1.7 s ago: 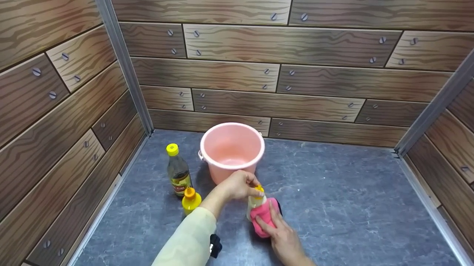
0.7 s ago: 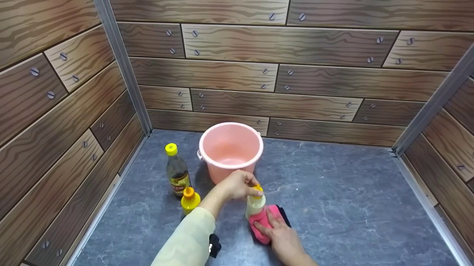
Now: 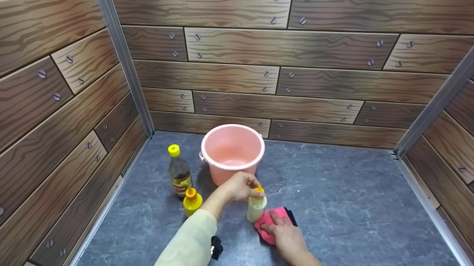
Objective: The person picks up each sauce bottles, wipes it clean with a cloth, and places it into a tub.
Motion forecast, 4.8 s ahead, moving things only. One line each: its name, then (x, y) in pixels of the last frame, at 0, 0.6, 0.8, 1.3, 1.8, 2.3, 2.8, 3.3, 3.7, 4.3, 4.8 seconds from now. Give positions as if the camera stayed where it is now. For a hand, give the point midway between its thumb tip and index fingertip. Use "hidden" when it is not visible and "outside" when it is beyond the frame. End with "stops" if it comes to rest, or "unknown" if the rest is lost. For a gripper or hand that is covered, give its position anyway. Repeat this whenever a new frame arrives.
pink cloth with black edge: (275, 225) (292, 212) (291, 211) (289, 212) (286, 211) (274, 213) (269, 209) (264, 208) (263, 209) stops
right hand: (272, 231) (292, 218) (292, 217) (290, 218) (289, 218) (279, 221) (274, 217) (270, 216) (269, 217) stops

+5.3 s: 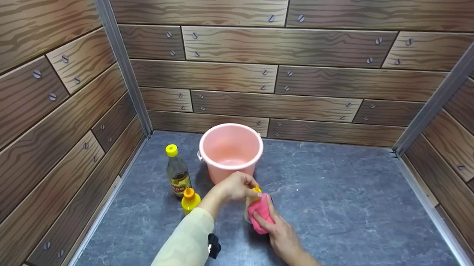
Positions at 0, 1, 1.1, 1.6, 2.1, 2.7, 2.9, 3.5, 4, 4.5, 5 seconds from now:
pink cloth with black edge: (261, 214) (262, 216) (262, 216) (263, 219) (265, 222) (268, 224) (269, 224) (275, 223) (289, 215) (289, 214) (279, 214)
right hand: (267, 221) (268, 224) (268, 224) (268, 227) (268, 229) (270, 232) (270, 232) (273, 230) (290, 221) (292, 221) (285, 222)

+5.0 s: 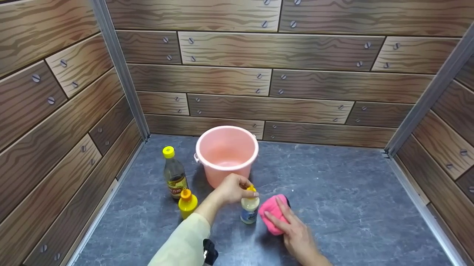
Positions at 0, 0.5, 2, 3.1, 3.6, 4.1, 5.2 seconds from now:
pink cloth with black edge: (275, 214) (263, 209) (257, 210) (258, 214) (258, 216) (260, 221) (277, 222)
right hand: (281, 221) (269, 218) (263, 219) (263, 222) (264, 224) (262, 228) (279, 229)

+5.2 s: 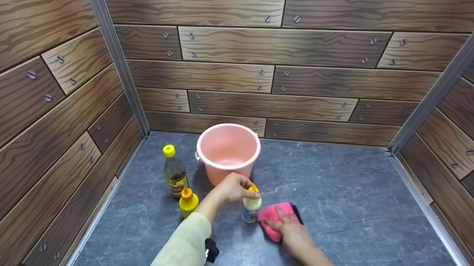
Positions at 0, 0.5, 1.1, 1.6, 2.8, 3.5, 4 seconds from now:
cream sauce bottle with yellow cap: (251, 206) (251, 206) (251, 206) (253, 208) (260, 192) (253, 159) (241, 140)
pink cloth with black edge: (279, 221) (305, 216) (308, 216) stops
left hand: (264, 196) (264, 196) (265, 196) (265, 199) (268, 179) (254, 146) (242, 126)
right hand: (281, 229) (303, 219) (302, 220) stops

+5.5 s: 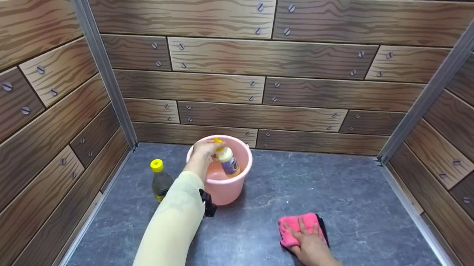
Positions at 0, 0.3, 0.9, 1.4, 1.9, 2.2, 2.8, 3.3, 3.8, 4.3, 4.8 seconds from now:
cream sauce bottle with yellow cap: (227, 160) (225, 162) (224, 164) (220, 165) stops
left hand: (231, 147) (229, 150) (230, 153) (227, 157) (229, 160) (229, 152) (224, 136) (205, 152) (189, 179) (188, 200) (191, 209)

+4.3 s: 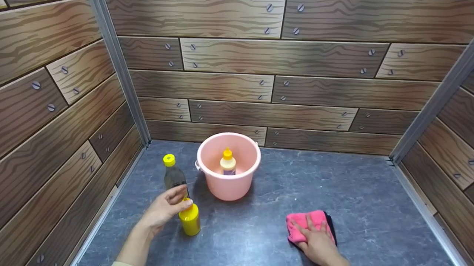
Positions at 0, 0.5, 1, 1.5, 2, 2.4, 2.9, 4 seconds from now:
yellow squeeze bottle with orange cap: (190, 218) (190, 218) (192, 218) (205, 219) (224, 220) (237, 218) (242, 217) (242, 216)
left hand: (198, 194) (202, 203) (203, 204) (217, 206) (237, 208) (250, 206) (255, 204) (258, 204)

